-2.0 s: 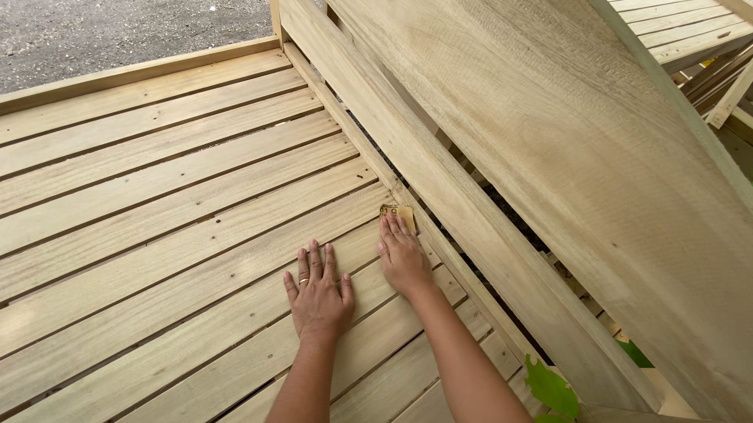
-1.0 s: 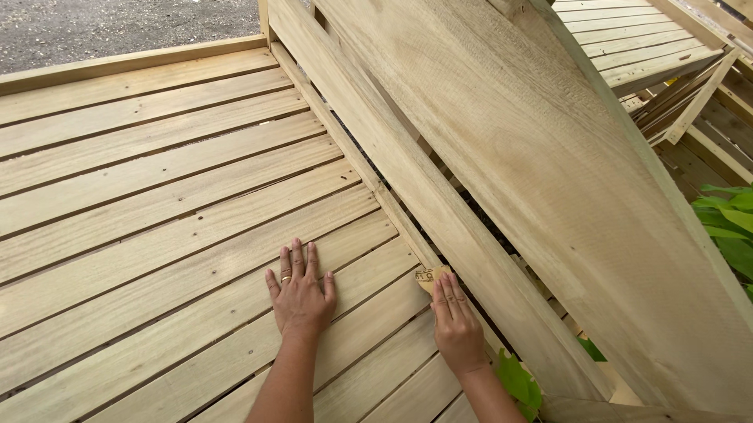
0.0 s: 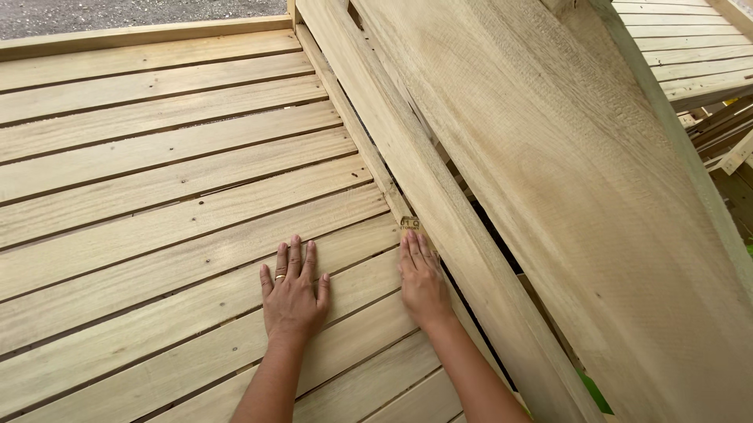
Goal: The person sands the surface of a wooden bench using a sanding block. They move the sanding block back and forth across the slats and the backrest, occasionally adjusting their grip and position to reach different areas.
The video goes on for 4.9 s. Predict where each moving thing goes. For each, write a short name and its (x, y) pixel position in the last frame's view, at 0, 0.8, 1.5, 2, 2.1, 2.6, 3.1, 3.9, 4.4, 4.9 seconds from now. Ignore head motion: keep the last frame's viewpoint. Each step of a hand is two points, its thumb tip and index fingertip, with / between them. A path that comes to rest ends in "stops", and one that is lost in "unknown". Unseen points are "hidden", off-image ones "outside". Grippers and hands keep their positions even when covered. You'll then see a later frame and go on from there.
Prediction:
folded tan and black sandpaper: (413, 233) (422, 230) (384, 174) (369, 174) (366, 173) (302, 186) (358, 167) (243, 210) (210, 211) (194, 206)
left hand: (324, 275)/(309, 240) (330, 269)/(313, 232) (329, 275)/(311, 238) (328, 273)/(311, 235) (328, 274)/(311, 237) (329, 273)/(312, 237) (207, 254)/(179, 232) (161, 256)/(128, 234) (171, 248)/(151, 224) (176, 244)/(152, 227)
right hand: (400, 259)/(405, 234) (410, 258)/(413, 233) (355, 182)/(364, 161) (345, 178)/(353, 163) (343, 180)/(350, 171) (304, 209)/(300, 185) (338, 188)/(340, 165) (257, 233)/(249, 210) (224, 237)/(219, 215) (191, 236)/(188, 214)

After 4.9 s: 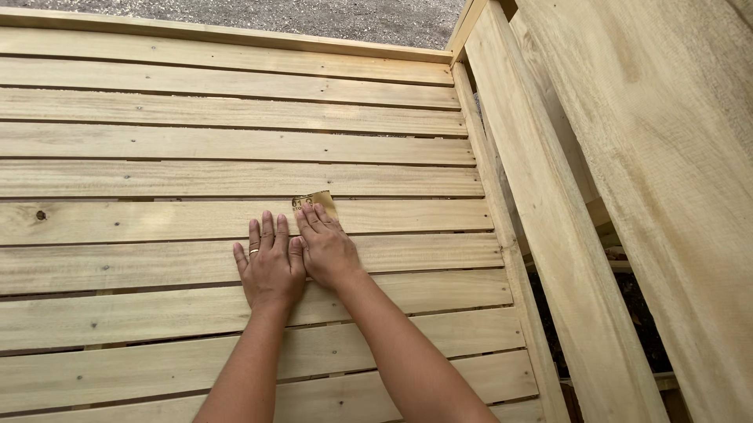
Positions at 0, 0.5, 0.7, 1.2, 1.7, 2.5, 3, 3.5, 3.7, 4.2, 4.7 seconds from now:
folded tan and black sandpaper: (315, 208) (386, 235) (455, 235) (464, 241) (351, 197) (363, 227) (379, 220) (372, 211) (377, 237) (403, 252) (405, 270)
right hand: (306, 235)/(307, 213) (375, 263)/(380, 236) (442, 255)/(447, 232) (450, 252)/(454, 232) (335, 225)/(341, 199) (348, 255)/(351, 227) (365, 243)/(368, 218) (358, 234)/(360, 211) (363, 267)/(367, 239) (387, 274)/(393, 249) (393, 289)/(394, 266)

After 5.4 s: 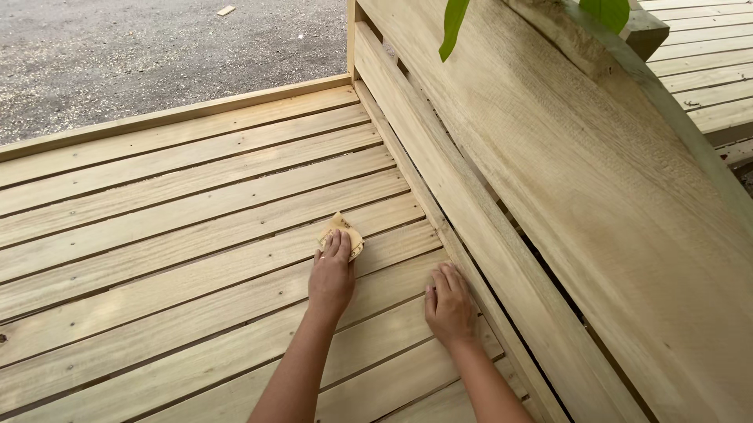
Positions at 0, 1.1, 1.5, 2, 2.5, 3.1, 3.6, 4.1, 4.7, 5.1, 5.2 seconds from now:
folded tan and black sandpaper: (340, 237) (413, 248) (383, 258) (397, 212) (403, 231) (399, 235) (371, 224) (306, 237) (240, 267) (395, 226) (360, 248)
left hand: (351, 264)/(345, 235) (423, 276)/(424, 250) (386, 282)/(390, 255) (414, 231)/(412, 208) (409, 247)/(409, 224) (413, 257)/(414, 229) (391, 238)/(385, 218) (334, 242)/(325, 223) (270, 270)/(256, 248) (407, 246)/(402, 219) (379, 268)/(375, 240)
right hand: (431, 283)/(436, 266) (428, 300)/(431, 280) (432, 298)/(433, 273) (435, 300)/(436, 276) (435, 301)/(436, 279) (439, 301)/(438, 278) (440, 295)/(439, 275) (440, 293)/(440, 273) (441, 291)/(443, 271) stops

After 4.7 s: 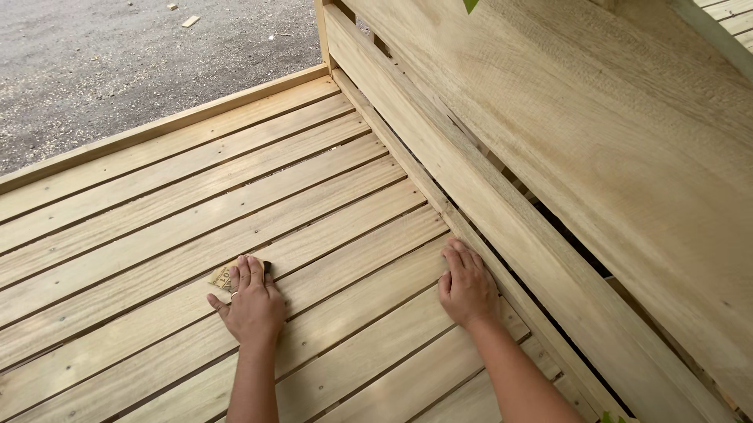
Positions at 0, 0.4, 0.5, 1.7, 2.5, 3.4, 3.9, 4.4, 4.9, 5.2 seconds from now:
folded tan and black sandpaper: (235, 277) (391, 213) (358, 240) (293, 281) (428, 261) (415, 253) (430, 239) (419, 235) (389, 266) (393, 286)
left hand: (267, 276)/(249, 255) (407, 231)/(398, 204) (380, 258)/(372, 230) (319, 291)/(304, 269) (444, 289)/(443, 257) (436, 272)/(430, 245) (450, 265)/(443, 236) (438, 263)/(430, 231) (406, 291)/(403, 258) (405, 311)/(405, 280)
right hand: (449, 273)/(447, 252) (452, 269)/(449, 249) (451, 268)/(449, 249) (443, 267)/(439, 246) (464, 264)/(459, 231) (446, 263)/(460, 236) (445, 265)/(457, 239) (445, 264)/(458, 236) stops

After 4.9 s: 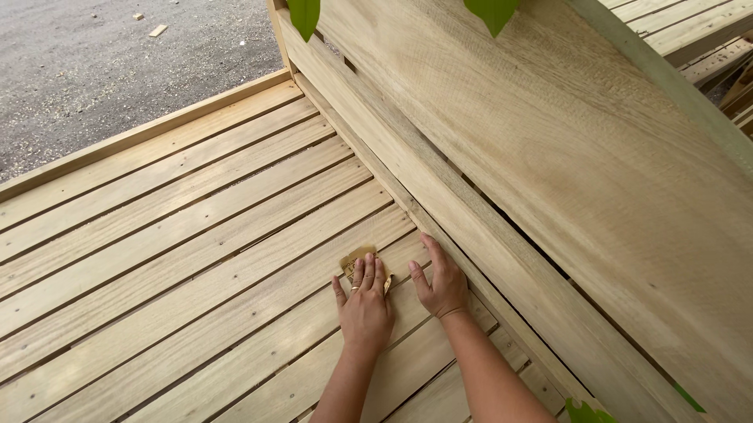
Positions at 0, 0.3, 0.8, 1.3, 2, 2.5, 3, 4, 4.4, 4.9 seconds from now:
folded tan and black sandpaper: (364, 267) (368, 286) (401, 249) (269, 328) outside (327, 306) (245, 343) (200, 330) (182, 331) (302, 207)
left hand: (382, 290)/(377, 258) (381, 310)/(380, 279) (417, 277)/(414, 246) (298, 347)/(279, 309) outside (325, 315)/(331, 314) (211, 350)/(234, 342) (168, 410)/(126, 404) (171, 409)/(128, 403) (134, 370)/(80, 363)
right hand: (412, 259)/(425, 232) (414, 256)/(424, 229) (421, 254)/(430, 227) (417, 243)/(426, 219) (414, 231)/(420, 211) (384, 232)/(385, 214) (250, 324)/(246, 330) (214, 366)/(190, 336) (193, 371)/(176, 346) (305, 228)/(295, 205)

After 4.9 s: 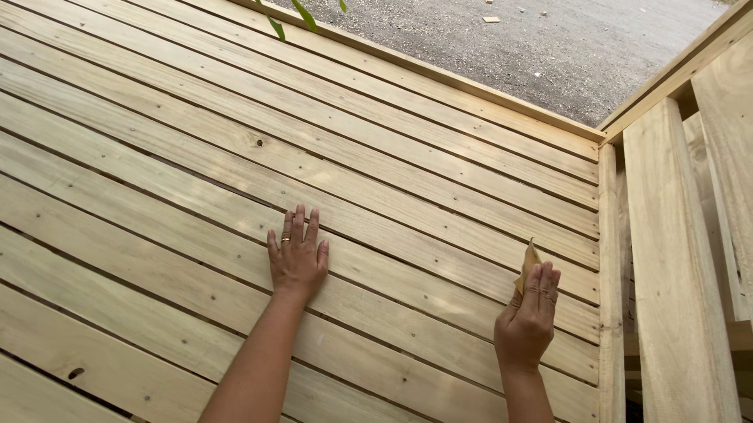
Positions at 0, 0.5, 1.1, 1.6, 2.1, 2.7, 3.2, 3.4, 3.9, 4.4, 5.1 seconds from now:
folded tan and black sandpaper: (529, 270) (349, 207) (393, 211) (588, 296) (473, 238) (443, 224) (449, 243) (457, 267) (445, 276) (448, 258) (456, 237)
left hand: (328, 240)/(314, 205) (324, 251)/(316, 221) (326, 253)/(316, 221) (330, 257)/(323, 225) (335, 258)/(329, 226) (340, 263)/(334, 229) stops
right hand: (512, 284)/(526, 263) (331, 232)/(336, 208) (369, 231)/(377, 211) (557, 290)/(570, 274) (454, 253)/(463, 233) (421, 238)/(431, 220) (424, 256)/(435, 237) (432, 285)/(442, 265) (416, 293)/(428, 272) (421, 274)/(433, 253) (431, 252)/(441, 234)

